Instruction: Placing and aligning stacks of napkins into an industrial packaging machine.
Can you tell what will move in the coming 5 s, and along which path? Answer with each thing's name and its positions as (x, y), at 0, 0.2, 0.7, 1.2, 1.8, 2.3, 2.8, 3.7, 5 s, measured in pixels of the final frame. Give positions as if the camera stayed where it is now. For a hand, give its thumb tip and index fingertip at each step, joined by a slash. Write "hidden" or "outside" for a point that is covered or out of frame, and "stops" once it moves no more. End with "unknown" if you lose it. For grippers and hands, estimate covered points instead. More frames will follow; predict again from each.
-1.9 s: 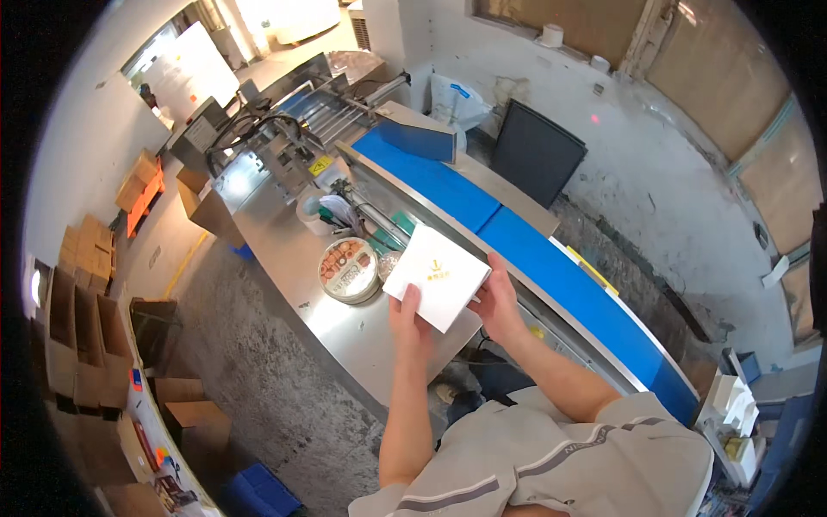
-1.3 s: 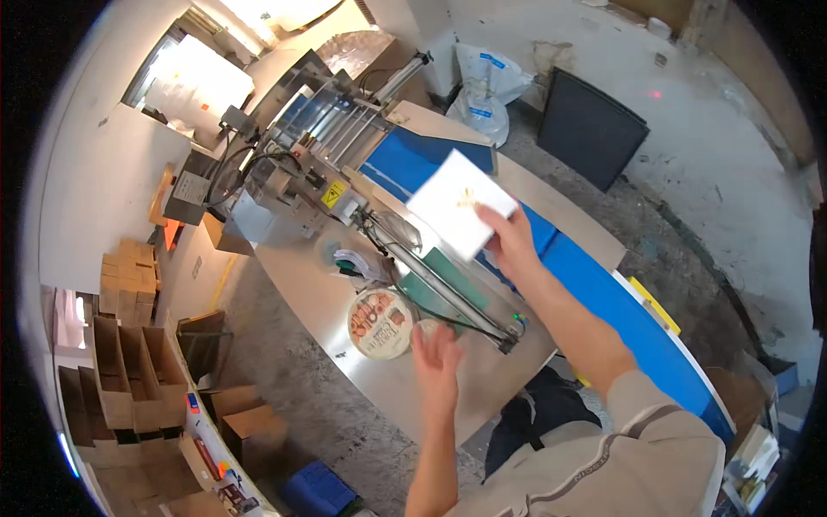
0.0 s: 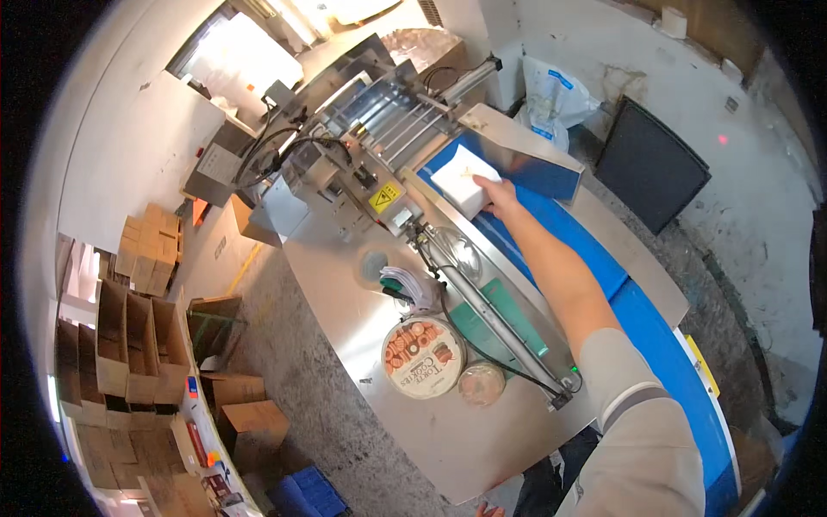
stack of white napkins with gold logo: (465, 180) (450, 163) (469, 172) stops
left hand: (507, 512)/(489, 502) (509, 513)/(494, 506) (523, 507)/(510, 500) (524, 504)/(520, 498) outside unknown
right hand: (477, 176)/(492, 176) (465, 164)/(478, 163) (479, 168)/(495, 174) (597, 250)/(583, 256) unknown

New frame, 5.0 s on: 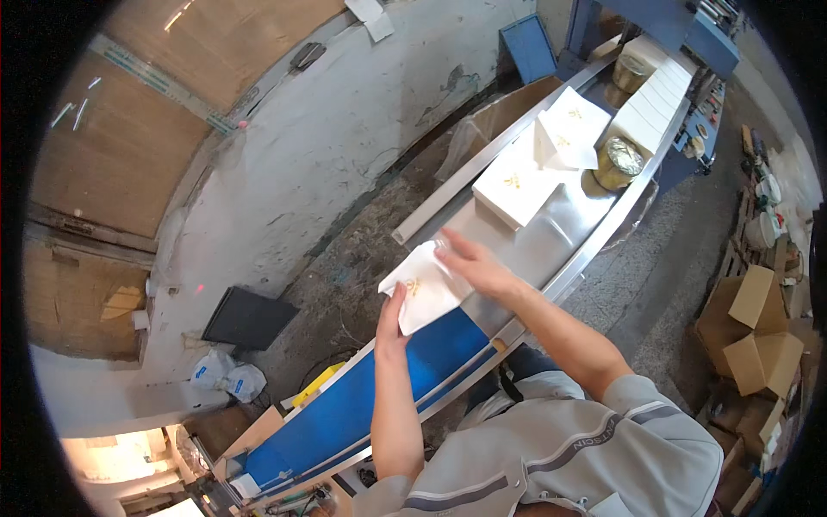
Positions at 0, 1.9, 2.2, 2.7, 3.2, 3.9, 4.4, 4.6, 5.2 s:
stack of white napkins with gold logo: (424, 286) (375, 512) outside (321, 516) (267, 483) (263, 477) (267, 482) (255, 487) (264, 484)
left hand: (400, 285)/(415, 278) outside/(362, 515) outside outside/(316, 516) outside (352, 515)/(363, 510) stops
right hand: (443, 250)/(451, 229) (339, 499)/(350, 495) (300, 504)/(314, 514) (301, 512)/(305, 502) (255, 481)/(261, 476) (256, 473)/(262, 463) (258, 471)/(266, 458) (254, 485)/(243, 475) (255, 482)/(249, 469)

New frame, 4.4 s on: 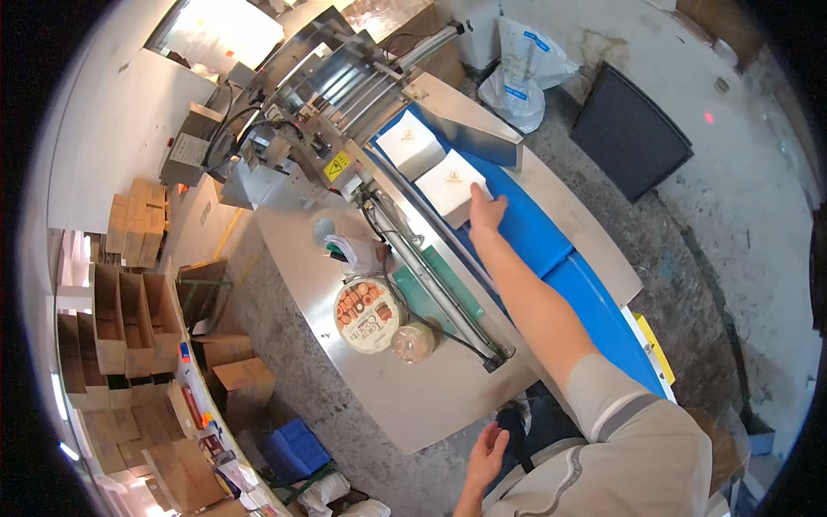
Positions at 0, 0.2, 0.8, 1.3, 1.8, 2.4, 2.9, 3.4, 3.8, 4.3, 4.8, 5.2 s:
stack of white napkins with gold logo: hidden hidden hidden hidden (718, 512) (718, 512) (714, 510) (699, 492) (678, 511) (589, 512) (584, 380) (511, 224)
left hand: (512, 431)/(505, 421) (512, 433)/(504, 423) (510, 437)/(500, 428) (520, 454)/(513, 441) (604, 499)/(607, 489) (691, 510)/(695, 494) (711, 494)/(707, 481) (709, 501)/(708, 491) (684, 511)/(689, 492) (595, 499)/(591, 480) (490, 456)/(498, 440) (511, 463)/(509, 459)
right hand: (486, 179)/(508, 189) (464, 181)/(481, 154) (455, 169)/(475, 150) (569, 268)/(570, 253) (667, 490)/(675, 472) unknown

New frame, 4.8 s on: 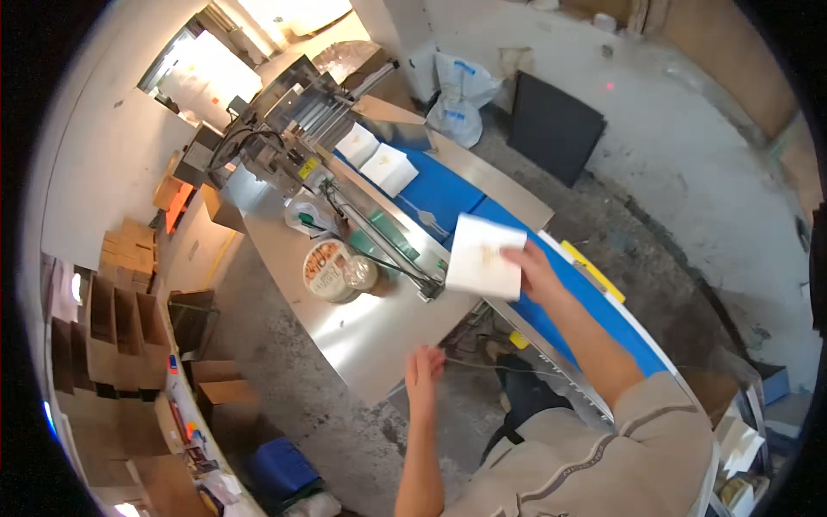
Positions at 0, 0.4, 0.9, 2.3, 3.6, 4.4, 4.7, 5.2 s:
stack of white napkins with gold logo: (486, 257) (426, 185) (426, 199) stops
left hand: (425, 352)/(436, 347) (464, 392)/(466, 397) (466, 379)/(467, 381) (466, 384)/(463, 386) (735, 459)/(747, 448) (747, 433)/(746, 422) (750, 426)/(751, 401) (735, 416)/(723, 397)
right hand: (507, 250)/(503, 240) (440, 182)/(448, 187) (440, 195)/(459, 199) (399, 179)/(399, 176) (737, 471)/(737, 467) (748, 477)/(751, 472) (753, 468)/(756, 464) (755, 449)/(753, 437)

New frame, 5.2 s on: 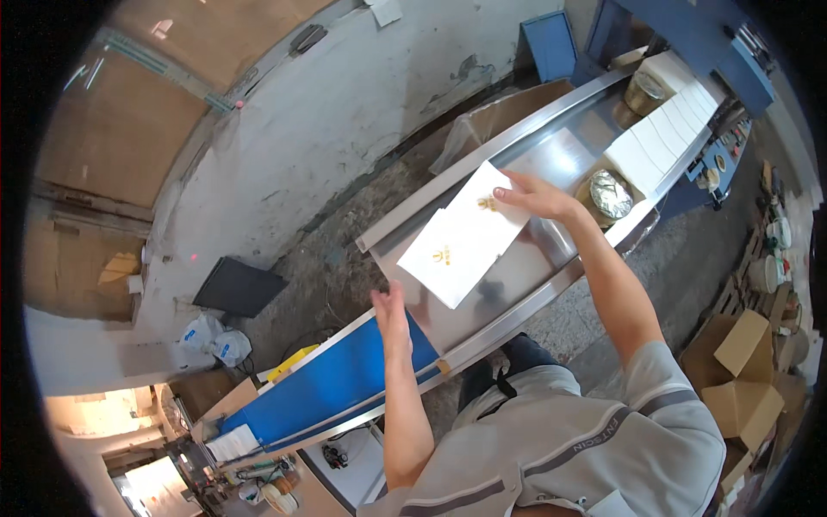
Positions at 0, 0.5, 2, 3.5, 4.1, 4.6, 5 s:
stack of white napkins with gold logo: (447, 257) (402, 307) (307, 488) (253, 438) stops
stack of white napkins with gold logo: (490, 203) (445, 259) (452, 253) stops
left hand: (393, 283)/(384, 283) (370, 303)/(388, 294) (312, 503)/(297, 494) (330, 480)/(334, 480) (331, 479)/(330, 475) (353, 422)/(357, 411) (390, 312)/(395, 294)
right hand: (498, 193)/(499, 176) (463, 241)/(465, 205) (304, 479)/(302, 459) (257, 445)/(248, 440) (270, 445)/(266, 434) (421, 384)/(426, 362) (476, 220)/(486, 196)

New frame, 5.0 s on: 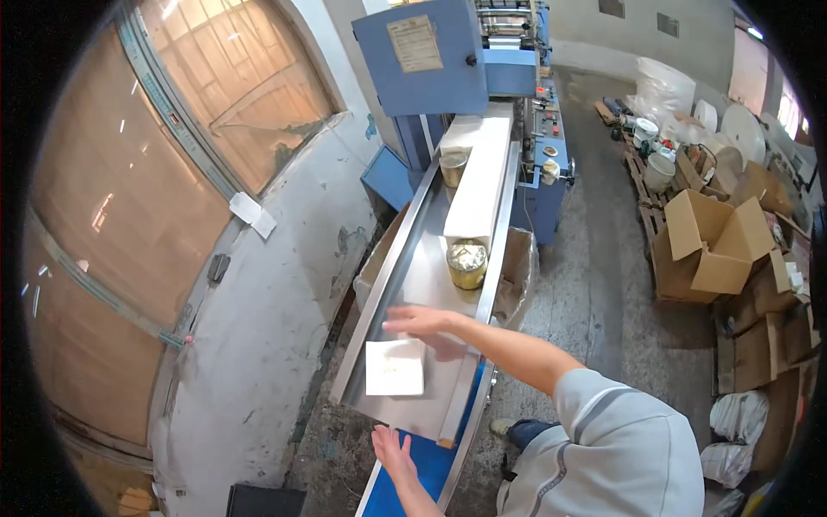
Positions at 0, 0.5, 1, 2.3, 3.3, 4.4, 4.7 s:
stack of white napkins with gold logo: (394, 367) (395, 426) (406, 379) outside outside outside outside
left hand: (382, 432)/(382, 425) (374, 432)/(379, 425) (383, 389)/(379, 393) outside outside outside outside
right hand: (392, 332)/(393, 317) (391, 413)/(388, 403) (413, 349)/(410, 347) outside outside outside (428, 502)/(423, 488)

